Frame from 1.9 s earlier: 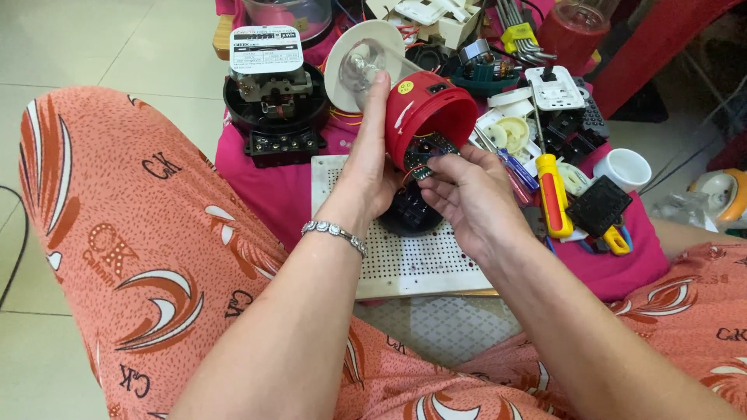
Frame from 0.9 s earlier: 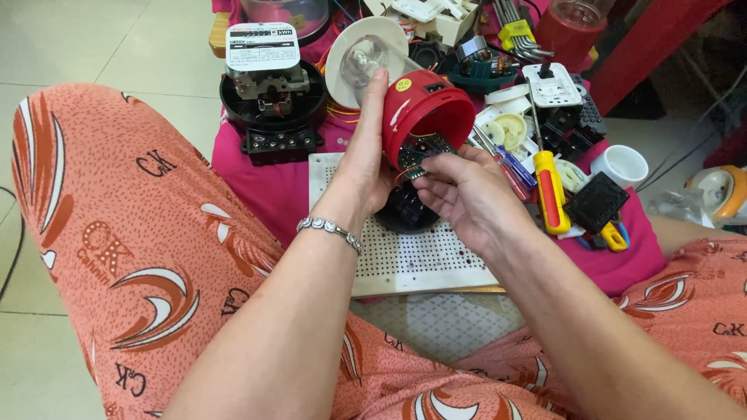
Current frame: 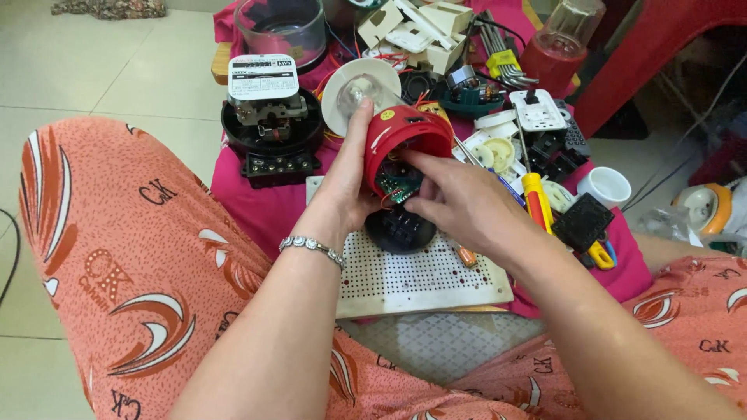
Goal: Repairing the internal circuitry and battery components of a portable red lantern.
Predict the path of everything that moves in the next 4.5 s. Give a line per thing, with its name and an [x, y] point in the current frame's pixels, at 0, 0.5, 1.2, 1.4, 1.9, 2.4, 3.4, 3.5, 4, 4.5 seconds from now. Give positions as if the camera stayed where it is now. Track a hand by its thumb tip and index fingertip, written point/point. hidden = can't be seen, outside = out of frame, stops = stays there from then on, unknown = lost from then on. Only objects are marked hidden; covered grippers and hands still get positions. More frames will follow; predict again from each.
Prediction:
green circuit board: [398, 183] [398, 182] [403, 185] [404, 183] [406, 186] [403, 183] [398, 180] [396, 180] [400, 173] [410, 170]
left hand: [368, 85]/[400, 131] [372, 83]/[390, 131] [377, 81]/[392, 128] [377, 78]/[394, 128] [379, 84]/[399, 133] [379, 86]/[398, 135] [355, 80]/[399, 127] [354, 81]/[401, 126] [352, 89]/[387, 126] [360, 85]/[387, 116]
right hand: [405, 210]/[406, 171] [402, 208]/[407, 175] [400, 212]/[410, 182] [400, 211]/[411, 181] [398, 210]/[414, 186] [397, 209]/[407, 183] [403, 204]/[403, 165] [404, 203]/[403, 166] [412, 181]/[428, 169] [412, 176]/[431, 174]

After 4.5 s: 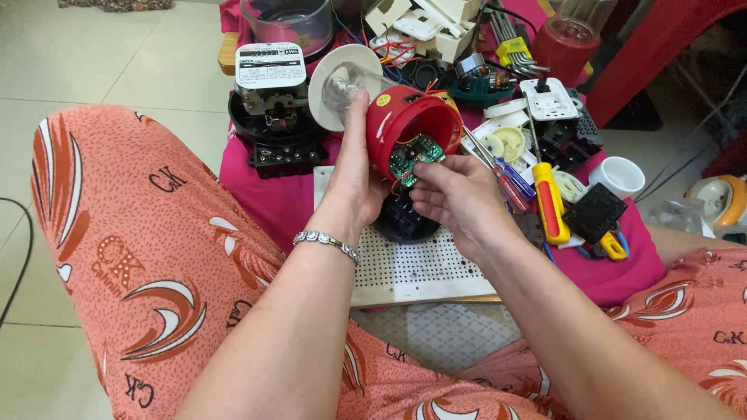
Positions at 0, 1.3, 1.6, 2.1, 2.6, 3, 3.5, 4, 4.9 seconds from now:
left hand: [364, 70]/[392, 103] [357, 72]/[393, 93] [356, 74]/[398, 97] [348, 82]/[398, 102] [354, 84]/[402, 102] [350, 84]/[397, 100] [355, 80]/[399, 100] [375, 75]/[398, 93] [358, 82]/[404, 105]
right hand: [417, 165]/[436, 163] [425, 159]/[438, 157] [423, 159]/[434, 156] [424, 156]/[435, 153] [422, 153]/[430, 153] [427, 151]/[439, 145] [424, 152]/[438, 148] [421, 156]/[436, 153] [417, 152]/[433, 156]

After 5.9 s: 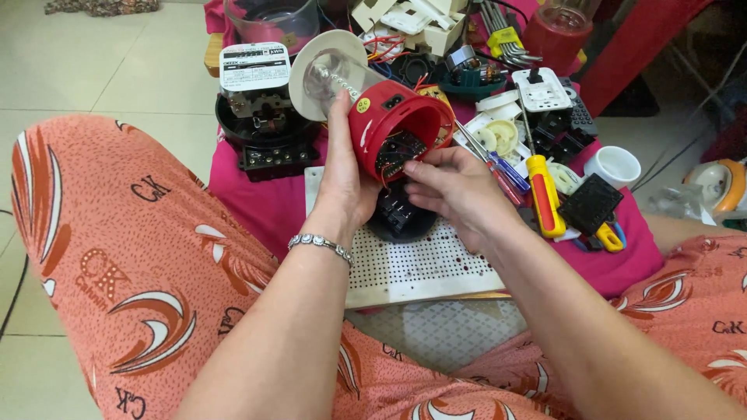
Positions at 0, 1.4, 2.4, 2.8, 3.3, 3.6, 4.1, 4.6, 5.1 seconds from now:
green circuit board: [398, 154] [390, 149] [379, 134] hidden hidden hidden hidden hidden hidden
black battery with tan pad: [399, 212] [410, 204] [422, 126] [406, 116] [394, 115] [397, 118] [397, 117] [398, 115] [391, 121]
left hand: [342, 81]/[384, 99] [326, 78]/[368, 99] [329, 90]/[394, 102] [327, 98]/[392, 107] [328, 98]/[392, 108] [328, 98]/[392, 111] [326, 100]/[390, 110] [326, 101]/[391, 110] [323, 98]/[386, 107]
right hand: [407, 162]/[427, 159] [411, 229]/[413, 187] [448, 102]/[452, 108] [427, 82]/[430, 99] [400, 83]/[423, 102] [403, 84]/[433, 104] [420, 115]/[424, 106] [422, 109]/[424, 102] [420, 135]/[426, 101]

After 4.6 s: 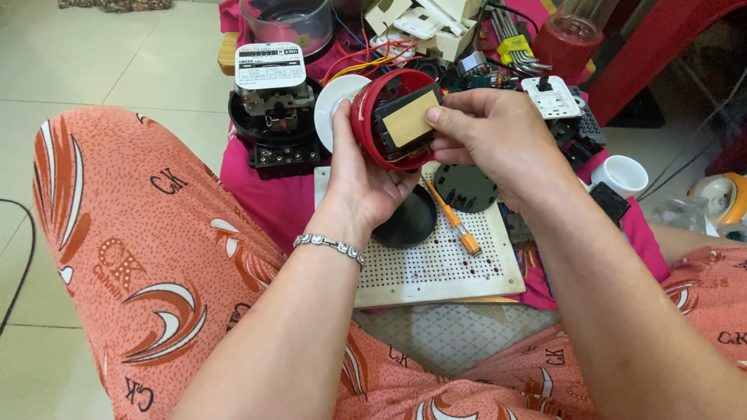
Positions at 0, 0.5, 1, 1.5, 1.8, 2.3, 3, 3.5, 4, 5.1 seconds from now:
red lantern: [379, 114] [379, 111] [384, 110] [384, 103] [383, 102] [385, 101] [397, 106] [400, 112] stops
black battery with tan pad: [410, 119] [403, 125] [421, 137] [444, 158] [444, 159] [445, 159] [449, 173] [455, 162] [455, 152] [462, 152]
left hand: [338, 104]/[402, 114] [335, 101]/[396, 111] [341, 97]/[401, 103] [340, 92]/[392, 93] [339, 91]/[392, 93] [343, 89]/[394, 92] [381, 89]/[365, 93] [375, 91]/[384, 100] [362, 88]/[412, 97] [362, 87]/[411, 101]
right hand: [434, 113]/[436, 107] [433, 139]/[439, 106] [444, 141]/[440, 115] [470, 187]/[454, 120] [472, 192]/[459, 116] [474, 191]/[460, 123] [480, 168]/[446, 167] [491, 149]/[444, 173] [493, 139]/[450, 164] [496, 133]/[461, 160]

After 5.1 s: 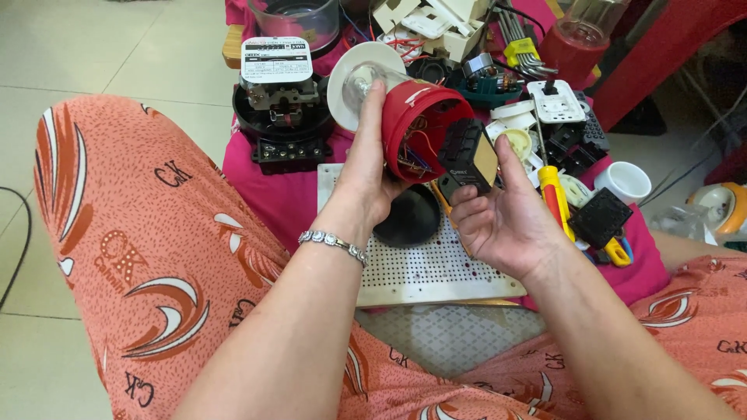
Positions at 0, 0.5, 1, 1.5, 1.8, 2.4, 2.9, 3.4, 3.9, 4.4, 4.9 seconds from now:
black battery with tan pad: [468, 155] [463, 154] [468, 152] [471, 151] [469, 150] [470, 151] [471, 151] [470, 148] [464, 151] [443, 156] [447, 156]
left hand: [373, 86]/[419, 102] [367, 85]/[406, 92] [369, 88]/[409, 97] [369, 89]/[410, 98] [369, 88]/[411, 99] [368, 90]/[412, 99] [368, 89]/[410, 97] [368, 88]/[408, 96] [368, 88]/[408, 97] [367, 92]/[413, 105] [356, 94]/[406, 98]
right hand: [504, 137]/[467, 163] [493, 143]/[458, 174] [484, 150]/[463, 175] [485, 154]/[464, 177] [489, 147]/[465, 178] [488, 148]/[468, 178] [490, 144]/[468, 176] [491, 145]/[464, 177] [498, 135]/[460, 177] [475, 164]/[459, 152] [465, 183]/[474, 135]

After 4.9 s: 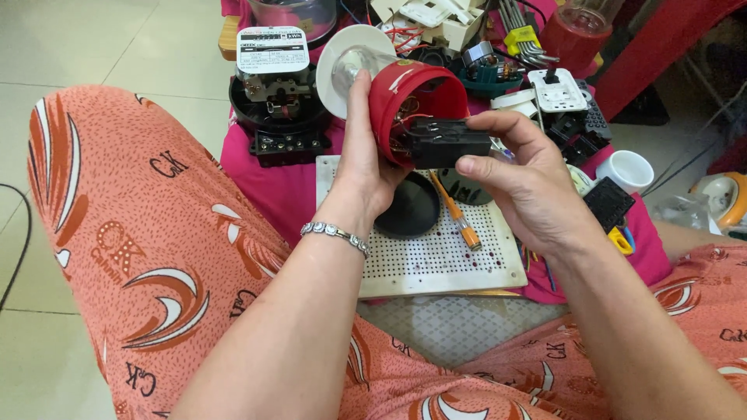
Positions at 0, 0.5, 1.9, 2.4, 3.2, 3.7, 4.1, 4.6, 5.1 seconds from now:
red lantern: [398, 97] [392, 96] [395, 88] [398, 96] [398, 98] [405, 97] [406, 99] [406, 84] [387, 78]
green circuit board: hidden [404, 141] [403, 139] [409, 140] [417, 143] [413, 140] [414, 144] [418, 131] [402, 122]
black battery with tan pad: [449, 142] [462, 137] [464, 124] [439, 124] [427, 115] [429, 109] [432, 114] [431, 103] [411, 92]
black round base cap: [406, 205] [406, 205] [406, 205] [406, 205] [406, 205] [406, 205] [406, 205] [406, 205] [416, 184]
left hand: [356, 78]/[407, 84] [349, 77]/[399, 76] [349, 80]/[402, 76] [360, 81]/[410, 82] [352, 82]/[412, 80] [357, 86]/[412, 87] [360, 81]/[415, 84] [355, 66]/[421, 76] [337, 64]/[398, 68]
right hand: [468, 170]/[477, 121] [482, 167]/[493, 98] [497, 117]/[492, 102] [471, 94]/[468, 110] [451, 110]/[477, 93] [427, 108]/[455, 81] [431, 112]/[453, 82] [460, 155]/[455, 148] [437, 207]/[431, 196]

